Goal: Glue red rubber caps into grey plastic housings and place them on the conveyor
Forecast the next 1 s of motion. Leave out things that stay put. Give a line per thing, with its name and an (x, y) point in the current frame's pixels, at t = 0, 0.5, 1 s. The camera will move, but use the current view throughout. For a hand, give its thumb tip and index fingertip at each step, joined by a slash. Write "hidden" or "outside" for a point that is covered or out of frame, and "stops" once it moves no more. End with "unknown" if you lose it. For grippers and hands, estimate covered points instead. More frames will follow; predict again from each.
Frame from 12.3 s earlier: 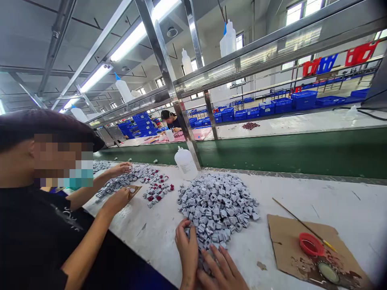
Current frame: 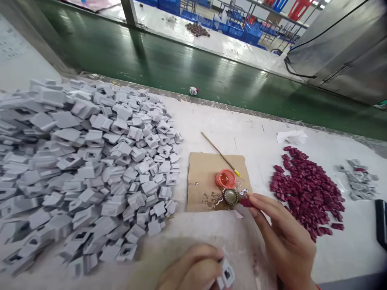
red rubber cap: (246, 201) (234, 197) (233, 197)
right hand: (252, 211)/(248, 201) (242, 205)/(233, 198) (242, 206)/(232, 197)

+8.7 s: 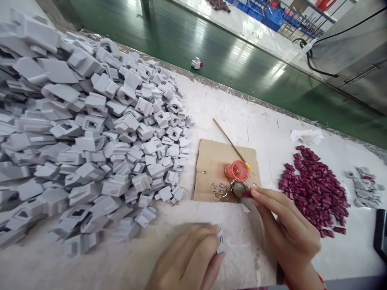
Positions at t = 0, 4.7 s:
red rubber cap: (247, 193) (181, 61)
right hand: (256, 205)/(253, 197) (236, 262)/(228, 252)

